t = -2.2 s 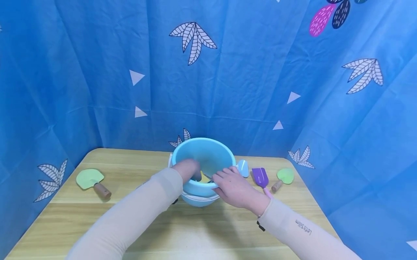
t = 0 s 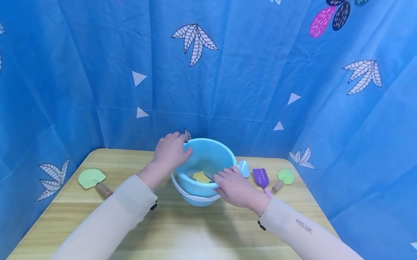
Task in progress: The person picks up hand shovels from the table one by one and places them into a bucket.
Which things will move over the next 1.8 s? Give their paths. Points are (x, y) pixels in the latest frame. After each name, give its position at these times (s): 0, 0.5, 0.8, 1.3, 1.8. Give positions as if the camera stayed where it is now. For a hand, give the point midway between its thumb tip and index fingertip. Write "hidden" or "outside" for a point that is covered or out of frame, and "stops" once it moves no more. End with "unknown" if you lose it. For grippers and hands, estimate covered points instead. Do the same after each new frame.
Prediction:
left hand: (186, 145) (170, 144) (160, 142) (141, 148) (125, 152)

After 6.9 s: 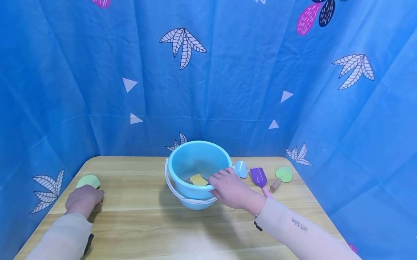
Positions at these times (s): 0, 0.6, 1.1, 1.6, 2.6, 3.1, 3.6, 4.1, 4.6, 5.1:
light green shovel with wooden handle: (89, 185) (86, 181) (87, 177) (88, 170) (103, 161) (112, 155) (124, 151) (138, 146) (152, 149) (165, 149)
left hand: (93, 200) (90, 196) (88, 189) (88, 184) (100, 174) (109, 170) (121, 166) (132, 160) (146, 162) (158, 163)

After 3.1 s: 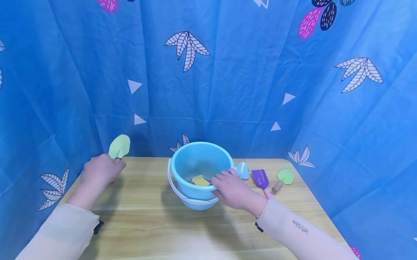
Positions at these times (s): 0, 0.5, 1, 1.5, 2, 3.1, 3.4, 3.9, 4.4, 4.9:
light green shovel with wooden handle: (116, 155) (128, 150) (141, 146) (155, 149) (168, 149) (188, 155) (191, 157) (197, 159) (199, 164) (199, 169)
left hand: (113, 169) (124, 165) (136, 159) (149, 161) (161, 163) (180, 165) (184, 167) (188, 167) (192, 170) (191, 172)

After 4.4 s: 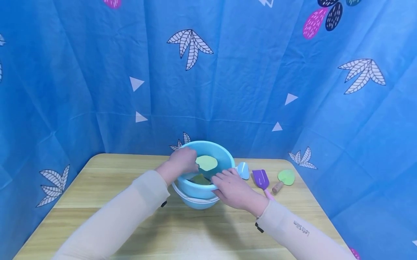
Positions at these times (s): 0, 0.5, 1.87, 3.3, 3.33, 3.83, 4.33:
light green shovel with wooden handle: (200, 163) (199, 168) hidden hidden hidden hidden (200, 179)

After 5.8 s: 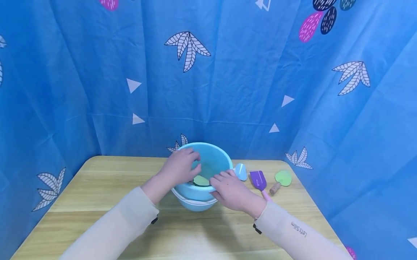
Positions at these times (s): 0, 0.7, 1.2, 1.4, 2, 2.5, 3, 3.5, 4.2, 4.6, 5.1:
left hand: (197, 164) (191, 181) (189, 185) stops
right hand: (209, 192) (209, 193) (209, 193) (209, 193) (209, 193) (208, 194) (206, 193) (207, 190) (211, 185) (215, 181) (222, 177)

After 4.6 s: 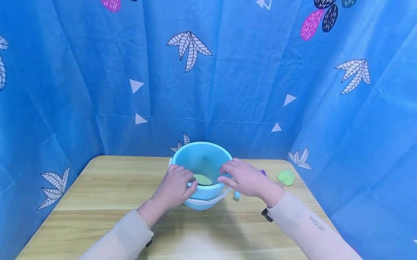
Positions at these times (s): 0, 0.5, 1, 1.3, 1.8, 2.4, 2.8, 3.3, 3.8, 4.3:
right hand: (217, 179) (225, 175) (233, 172) (236, 171) (241, 169) (248, 173) (251, 177) (254, 182) (260, 186) (264, 189)

